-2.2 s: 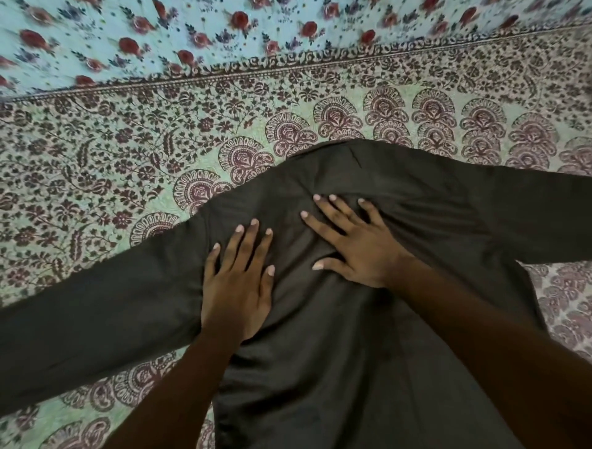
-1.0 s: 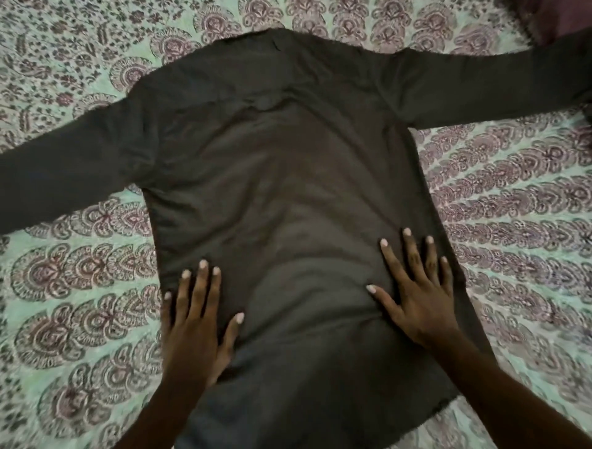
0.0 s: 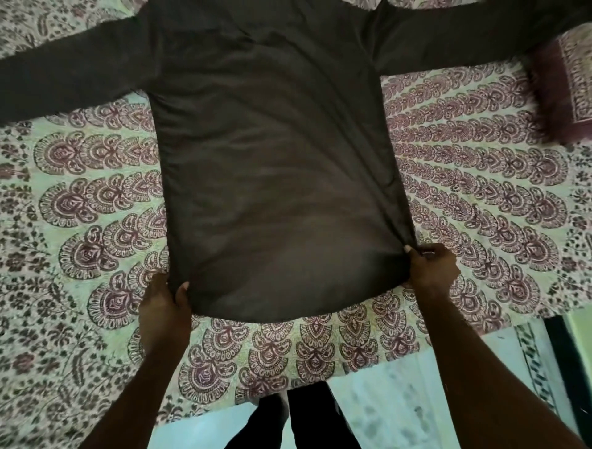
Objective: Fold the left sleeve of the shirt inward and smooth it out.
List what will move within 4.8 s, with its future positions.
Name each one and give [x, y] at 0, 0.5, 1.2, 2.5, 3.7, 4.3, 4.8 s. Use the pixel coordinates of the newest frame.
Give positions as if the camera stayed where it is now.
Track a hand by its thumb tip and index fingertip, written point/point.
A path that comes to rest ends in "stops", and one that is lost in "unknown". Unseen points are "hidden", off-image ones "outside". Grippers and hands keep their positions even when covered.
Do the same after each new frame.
left hand: [182, 286]/[169, 284] [230, 280]/[219, 242] [327, 209]/[311, 149] [330, 213]/[307, 154] [348, 145]/[342, 125] [347, 69]/[335, 43] [344, 71]/[333, 44]
right hand: [406, 249]/[417, 251] [338, 245]/[343, 216] [331, 152]/[343, 126] [344, 190]/[360, 161] [382, 133]/[388, 120] [381, 25]/[392, 18] [350, 33]/[349, 11]

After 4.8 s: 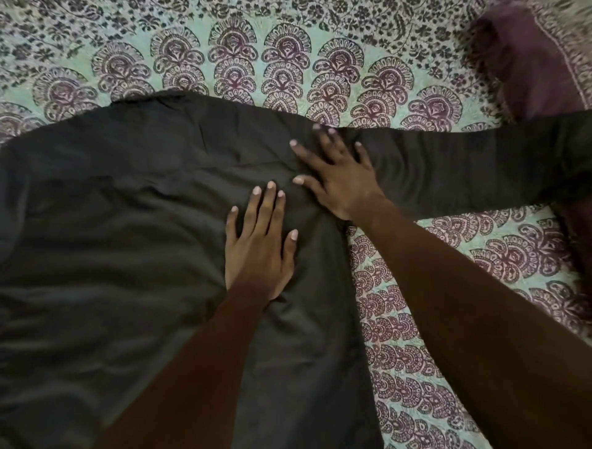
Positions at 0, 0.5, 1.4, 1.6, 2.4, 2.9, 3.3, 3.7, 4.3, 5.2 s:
left hand: [289, 230]/[274, 192] [292, 230]/[289, 195] [434, 201]/[426, 160] [449, 198]/[436, 157] [386, 177]/[378, 150] [402, 177]/[392, 138] [492, 200]/[483, 158] [465, 193]/[454, 160] [327, 376]/[299, 331] outside
right hand: [298, 176]/[298, 140] [384, 183]/[411, 152] [575, 166]/outside outside [424, 182]/[420, 144] [452, 193]/[465, 157] [564, 183]/[587, 141] [547, 191]/[573, 144] [307, 281]/[297, 234] outside/[302, 428]

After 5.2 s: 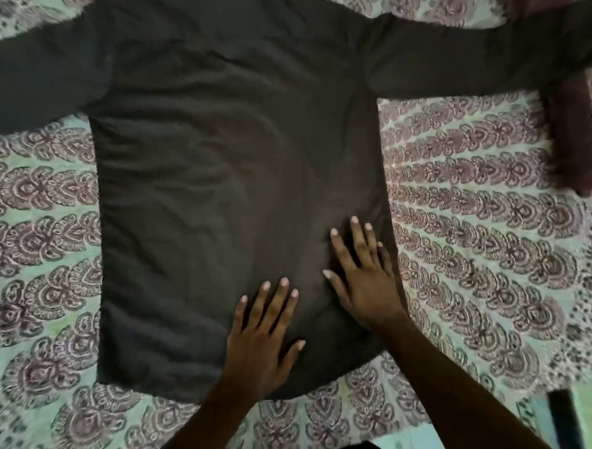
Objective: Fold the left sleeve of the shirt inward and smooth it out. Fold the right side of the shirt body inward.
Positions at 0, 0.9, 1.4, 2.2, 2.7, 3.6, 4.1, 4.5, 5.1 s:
dark brown long-sleeved shirt: [240, 171] [240, 171] [240, 171] [240, 171] [240, 171] [240, 171] [240, 171] outside [103, 146]
left hand: [299, 337]/[290, 293] [209, 354]/[188, 322] [126, 348]/[123, 322] [88, 245]/[95, 218] [65, 161]/[64, 131] outside outside outside [27, 119]/outside
right hand: [329, 269]/[338, 231] [286, 312]/[316, 274] [187, 301]/[198, 259] [120, 298]/[119, 257] [105, 98]/[137, 67] outside outside outside outside

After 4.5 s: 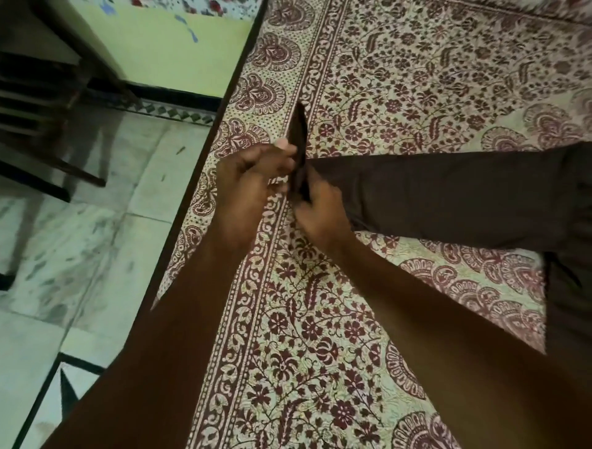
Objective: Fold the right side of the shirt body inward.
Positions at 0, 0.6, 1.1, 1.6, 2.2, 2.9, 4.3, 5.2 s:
dark brown long-sleeved shirt: [569, 259] outside outside outside outside outside outside outside
left hand: [279, 149]/[288, 151] [519, 247]/[496, 187] outside outside outside outside outside outside
right hand: [290, 186]/[292, 169] outside outside outside outside outside outside outside

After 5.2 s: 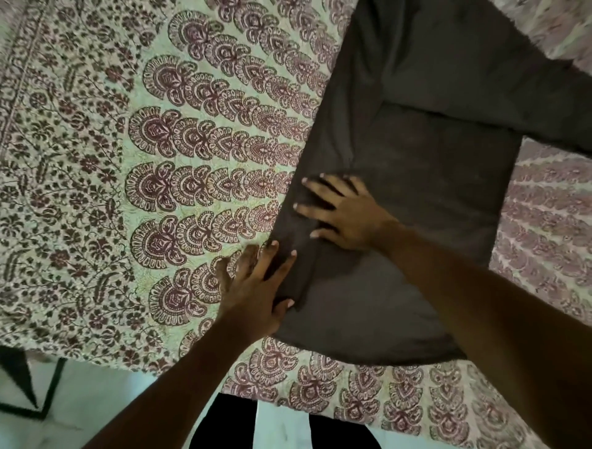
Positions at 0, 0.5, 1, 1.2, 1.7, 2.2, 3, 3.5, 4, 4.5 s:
left hand: [288, 306]/[290, 253] [331, 197]/[323, 165] [329, 180]/[324, 135] [329, 179]/[326, 132] [328, 180]/[325, 135] [328, 180]/[325, 135] [327, 180]/[325, 135] [325, 181]/[324, 135] [326, 182]/[323, 138] [278, 310]/[283, 265]
right hand: [312, 230]/[301, 201] [337, 160]/[326, 138] [358, 97]/[342, 71] [359, 67]/[347, 39] outside outside [370, 9]/outside [360, 55]/[370, 26] [335, 121]/[341, 94] [295, 220]/[297, 185]

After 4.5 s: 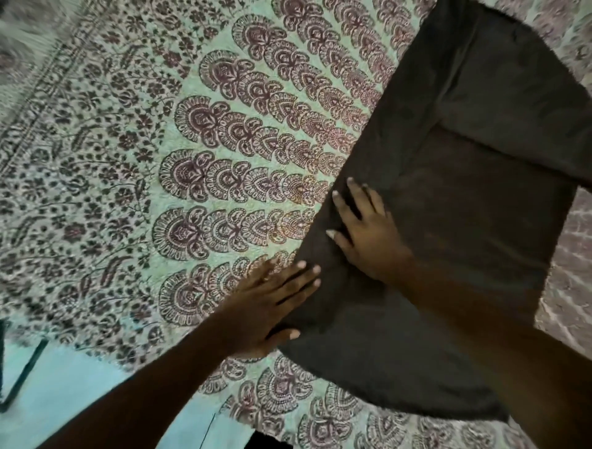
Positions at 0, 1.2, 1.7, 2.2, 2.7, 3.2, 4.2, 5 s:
dark brown long-sleeved shirt: [444, 204] [444, 204] [422, 182] [429, 188] [465, 199] [466, 203] [462, 200] [457, 197]
left hand: [298, 326]/[312, 276] [520, 225]/[527, 188] [557, 204]/[570, 166] [561, 202]/[568, 166] [576, 80]/[565, 108] [412, 166]/[450, 123] [335, 263]/[349, 220] [311, 273]/[338, 226]
right hand: [331, 230]/[338, 194] [580, 228]/[573, 226] outside outside outside [472, 191]/[478, 192] [341, 323]/[346, 302] [354, 301]/[364, 281]

